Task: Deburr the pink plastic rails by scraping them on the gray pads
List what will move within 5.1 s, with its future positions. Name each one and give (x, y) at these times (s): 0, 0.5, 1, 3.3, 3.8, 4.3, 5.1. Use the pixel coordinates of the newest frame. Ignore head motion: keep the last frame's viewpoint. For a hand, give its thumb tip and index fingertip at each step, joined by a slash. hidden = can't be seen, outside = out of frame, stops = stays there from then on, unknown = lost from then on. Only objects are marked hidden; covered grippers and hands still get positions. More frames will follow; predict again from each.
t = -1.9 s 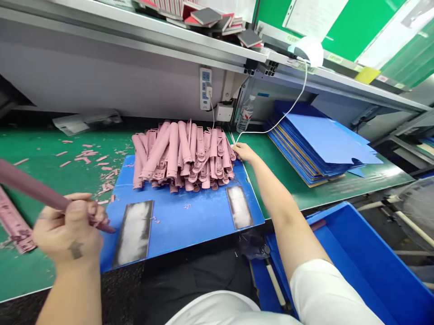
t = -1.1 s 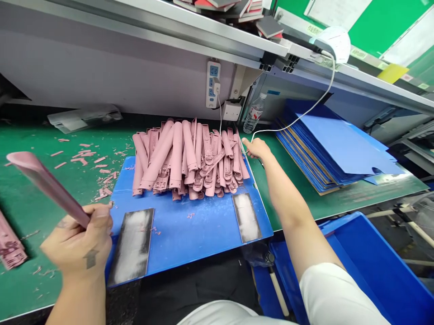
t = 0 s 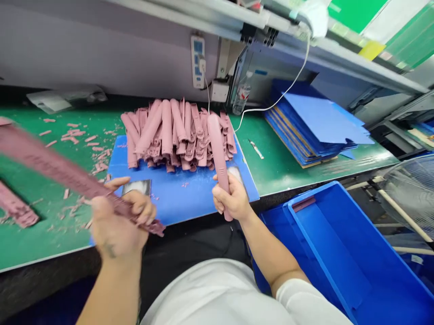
pink plastic rail: (71, 176) (123, 198) (120, 197) hidden hidden (267, 163) (267, 163)
pink plastic rail: (220, 165) (262, 150) (258, 171) hidden hidden (268, 163) (268, 163)
pink plastic rail: hidden hidden hidden (122, 96) hidden hidden (185, 176)
pink plastic rail: hidden hidden hidden (215, 118) (218, 129) (226, 153) (190, 175)
left hand: (97, 201)/(125, 190) (141, 216)/(146, 211) (128, 205)/(151, 202) (111, 115)/(106, 106) unknown
right hand: (217, 187)/(218, 184) (258, 158)/(260, 160) (246, 177)/(249, 184) (215, 123)/(221, 127) unknown

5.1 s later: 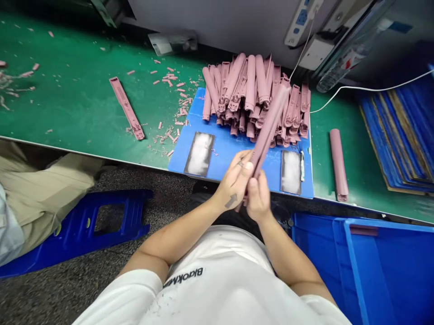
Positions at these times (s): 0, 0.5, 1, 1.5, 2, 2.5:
pink plastic rail: (263, 140) (337, 160) (347, 162) (363, 165) stops
pink plastic rail: (269, 140) (341, 160) (351, 162) (368, 164) stops
pink plastic rail: hidden (206, 107) (190, 102) (172, 118) (221, 130) (197, 132)
pink plastic rail: hidden hidden (310, 99) (305, 134) (241, 121) (236, 127)
pink plastic rail: hidden hidden (178, 90) (161, 128) stops
left hand: (248, 160)/(257, 154) (208, 108)/(204, 101) (187, 126)/(177, 123) (171, 134)/(161, 137) (215, 140)/(220, 159) (210, 146)/(211, 159)
right hand: (257, 176)/(250, 166) (335, 132)/(336, 138) (310, 98)/(314, 105) (294, 164)/(287, 160) (223, 167)/(224, 166) (225, 171)/(222, 163)

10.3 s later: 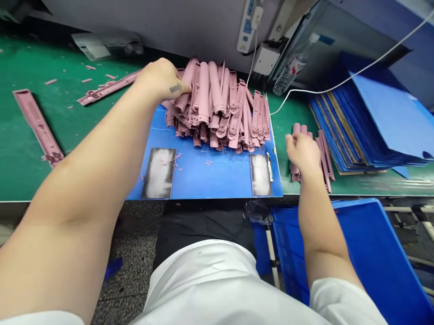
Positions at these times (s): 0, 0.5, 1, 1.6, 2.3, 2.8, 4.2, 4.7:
pink plastic rail: hidden (166, 84) (148, 144) (198, 136) (262, 136) (294, 149) (281, 171) (281, 171)
pink plastic rail: hidden (262, 114) (262, 116) (228, 134) (267, 136) (298, 149) (285, 173) (285, 173)
pink plastic rail: (167, 108) (167, 108) (167, 108) (167, 108) (167, 108) (169, 105) (170, 151) (187, 146)
right hand: (286, 136)/(290, 141) (262, 125)/(263, 133) (262, 126)/(264, 129) (221, 165)/(216, 170) (263, 161)/(256, 157) (286, 130)/(287, 137) (201, 192)/(197, 191) (198, 197)/(195, 176)

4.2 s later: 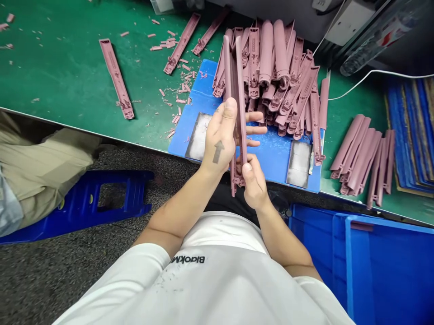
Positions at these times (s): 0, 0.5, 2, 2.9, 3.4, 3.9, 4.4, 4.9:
pink plastic rail: (182, 43) (182, 43) (230, 93) (281, 116) (381, 160) (375, 161) stops
pink plastic rail: (230, 113) (245, 112) (384, 149) (384, 149) hidden hidden hidden hidden
pink plastic rail: (241, 108) (253, 109) (387, 149) (387, 149) hidden hidden hidden hidden
pink plastic rail: (315, 125) (315, 125) (345, 127) (292, 115) (387, 161) (380, 162) stops
pink plastic rail: hidden hidden hidden hidden hidden hidden (251, 77) (259, 86)
pink plastic rail: (324, 102) (324, 102) (324, 102) (324, 102) (324, 102) (329, 102) (278, 72) (269, 84)
left hand: (237, 86)/(242, 107) (223, 87)/(249, 112) (239, 114)/(236, 131) (261, 174)/(263, 134) (216, 64)/(216, 67) unknown
right hand: (245, 163)/(236, 163) (240, 167)/(236, 149) (320, 145)/(319, 144) (269, 157)/(254, 144) (377, 169)/(388, 162) (319, 117)/(320, 122) (251, 149)/(251, 131) (247, 155)/(247, 137)

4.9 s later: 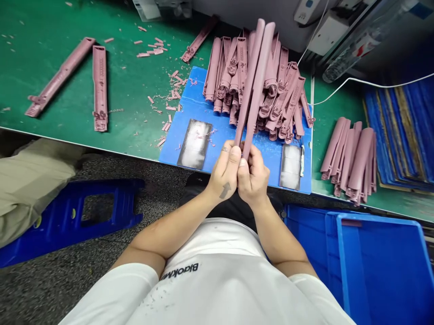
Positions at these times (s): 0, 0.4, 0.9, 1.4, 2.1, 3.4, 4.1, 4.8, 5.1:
pink plastic rail: (249, 95) (254, 99) (262, 129) (261, 127) (261, 124) (309, 156) (293, 164) (289, 163) (287, 161)
pink plastic rail: (258, 95) (276, 93) (278, 125) (274, 126) (268, 128) (295, 152) (285, 166) (288, 166) (284, 164)
left hand: (236, 145)/(248, 143) (244, 155)/(253, 131) (260, 180)/(261, 139) (248, 176)/(252, 157) (249, 175)/(253, 177) (249, 181)/(245, 163) (243, 179)/(249, 165) (240, 178)/(238, 164) (244, 180)/(233, 167)
right hand: (240, 161)/(240, 143) (252, 162)/(242, 143) (262, 162)/(247, 149) (259, 162)/(252, 149) (258, 160)/(252, 151) (274, 170)/(267, 149) (262, 178)/(258, 150) (272, 172)/(258, 150) (268, 168)/(258, 156)

